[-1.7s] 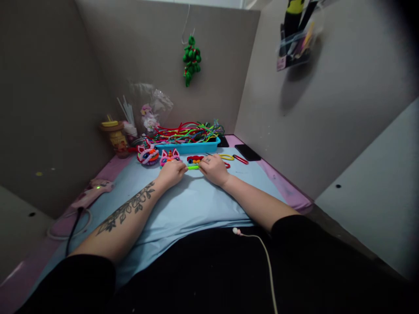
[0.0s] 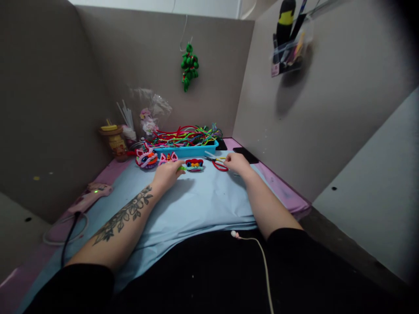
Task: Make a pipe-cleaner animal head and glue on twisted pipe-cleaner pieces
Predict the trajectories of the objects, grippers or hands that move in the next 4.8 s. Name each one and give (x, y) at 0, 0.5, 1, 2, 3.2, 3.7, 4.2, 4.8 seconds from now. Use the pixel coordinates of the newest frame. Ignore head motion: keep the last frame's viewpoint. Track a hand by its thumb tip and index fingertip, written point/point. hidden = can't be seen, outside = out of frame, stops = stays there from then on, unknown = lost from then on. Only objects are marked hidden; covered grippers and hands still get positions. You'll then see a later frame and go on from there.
lime green twisted pipe cleaner: (183, 168) (194, 174) stops
left hand: (183, 170)/(184, 164) (193, 176)/(196, 164) (192, 176)/(197, 167) (189, 173)/(189, 171) (192, 174)/(194, 170) stops
right hand: (223, 163)/(226, 164) (199, 173)/(198, 169) (194, 177)/(197, 177) (196, 175)/(196, 175) stops

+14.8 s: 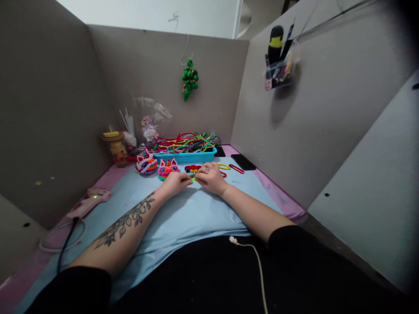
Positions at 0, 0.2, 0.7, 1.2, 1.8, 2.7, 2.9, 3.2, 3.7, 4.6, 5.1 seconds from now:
lime green twisted pipe cleaner: (193, 179) (193, 177) (194, 176) (193, 176) (195, 176) (196, 176) (195, 176) (195, 177) (194, 177) (192, 177) (193, 169)
left hand: (192, 182)/(191, 183) (191, 181)/(189, 181) (192, 179)/(192, 175) (191, 180)/(192, 171) (191, 178)/(193, 177) (192, 178)/(194, 175) (192, 178)/(193, 176) (191, 177)/(191, 177) (192, 179)/(192, 176) (191, 179)/(191, 180) (184, 171)/(184, 172)
right hand: (197, 179)/(195, 179) (198, 177)/(196, 177) (196, 177)/(195, 177) (197, 176)/(195, 175) (195, 178)/(194, 179) (196, 176)/(195, 176) (195, 177)/(194, 179) (196, 177)/(194, 178) (196, 176)/(195, 179) (195, 179)/(193, 179) (202, 171)/(199, 162)

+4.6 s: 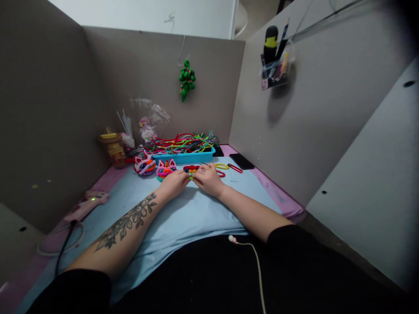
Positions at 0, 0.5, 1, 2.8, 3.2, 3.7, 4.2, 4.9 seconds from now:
lime green twisted pipe cleaner: (191, 177) (191, 169) (191, 173) (196, 165) (202, 165) (198, 167) (187, 172) (187, 167)
red multicolored pipe-cleaner animal head: (191, 170) (191, 170) (191, 170) (191, 170) (193, 168) (187, 167) (181, 164) (187, 161)
left hand: (189, 179)/(190, 180) (183, 171)/(182, 172) (183, 172)/(182, 171) (187, 175)/(184, 171) (188, 176)/(189, 171) (185, 170)/(184, 170) (184, 170)/(183, 167) (188, 170)/(186, 169)
right hand: (193, 179)/(192, 179) (201, 172)/(198, 163) (203, 170)/(198, 171) (196, 167)/(198, 169) (199, 163)/(202, 167) (196, 166)/(196, 168) (190, 174)/(191, 176) (191, 170)/(191, 173)

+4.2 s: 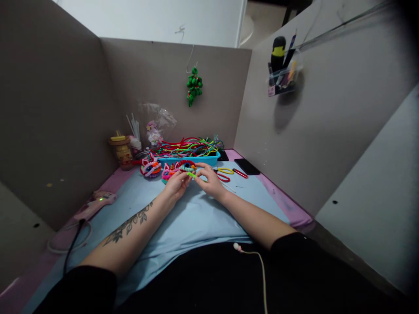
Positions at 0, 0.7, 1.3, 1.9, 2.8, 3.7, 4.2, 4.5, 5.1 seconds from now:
lime green twisted pipe cleaner: (192, 175) (193, 171) (189, 172) (183, 169) (185, 168) (187, 169) (186, 171) (189, 173) (192, 176)
red multicolored pipe-cleaner animal head: (187, 167) (193, 165) (185, 162) (178, 161) (183, 160) (187, 162) (187, 163) (191, 164) (193, 168)
left hand: (190, 173)/(188, 170) (194, 173)/(191, 173) (182, 165)/(183, 166) (173, 163)/(176, 162) (173, 165)/(177, 159) (176, 164)/(179, 161) (179, 166)/(182, 160) (184, 168)/(187, 162) (185, 170)/(189, 166)
right hand: (195, 178)/(197, 180) (196, 174)/(196, 177) (198, 172)/(196, 171) (192, 176)/(193, 173) (198, 169)/(198, 168) (198, 171)/(202, 168) (197, 171)/(201, 170) (199, 171)/(204, 168) (201, 170)/(202, 165)

